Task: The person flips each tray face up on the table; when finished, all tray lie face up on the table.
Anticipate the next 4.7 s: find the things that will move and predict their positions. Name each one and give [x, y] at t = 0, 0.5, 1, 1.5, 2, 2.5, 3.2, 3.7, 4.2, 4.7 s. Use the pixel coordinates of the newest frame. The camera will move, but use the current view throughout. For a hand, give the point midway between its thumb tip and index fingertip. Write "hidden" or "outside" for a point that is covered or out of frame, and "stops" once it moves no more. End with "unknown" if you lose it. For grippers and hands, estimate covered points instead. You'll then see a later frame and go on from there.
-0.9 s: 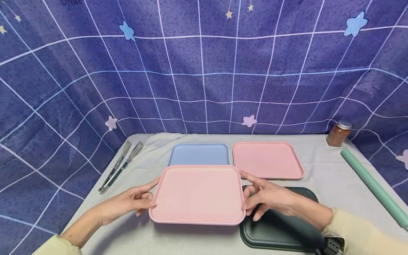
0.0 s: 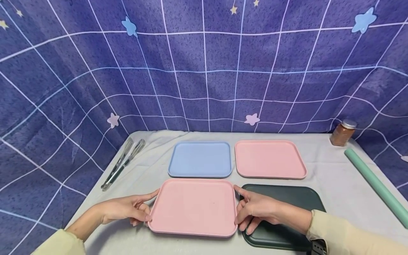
dark green plastic tray: [284, 217] [284, 217] [284, 217] [284, 217] [284, 217] [284, 217] [288, 215] [284, 210] [278, 201] [278, 197]
left hand: [151, 203] [153, 203] [154, 205] [173, 183] [234, 203] [239, 214] [240, 212] [240, 202] [242, 187] [247, 181]
right hand: [230, 203] [229, 202] [228, 201] [250, 188] [316, 203] [317, 207] [318, 206] [314, 202] [306, 201] [292, 182]

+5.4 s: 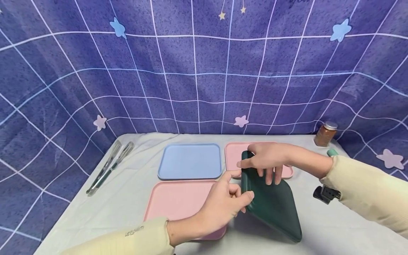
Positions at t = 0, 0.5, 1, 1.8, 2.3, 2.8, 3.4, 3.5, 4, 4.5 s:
dark green plastic tray: [272, 199] [275, 200] [283, 199] [306, 192] [288, 192] [276, 193] [277, 207] [276, 208] stops
left hand: [245, 183] [251, 183] [263, 185] [237, 195] [231, 187] [223, 183] [227, 195] [228, 196] [228, 199] [229, 199]
right hand: [240, 163] [248, 166] [260, 160] [327, 149] [319, 162] unknown

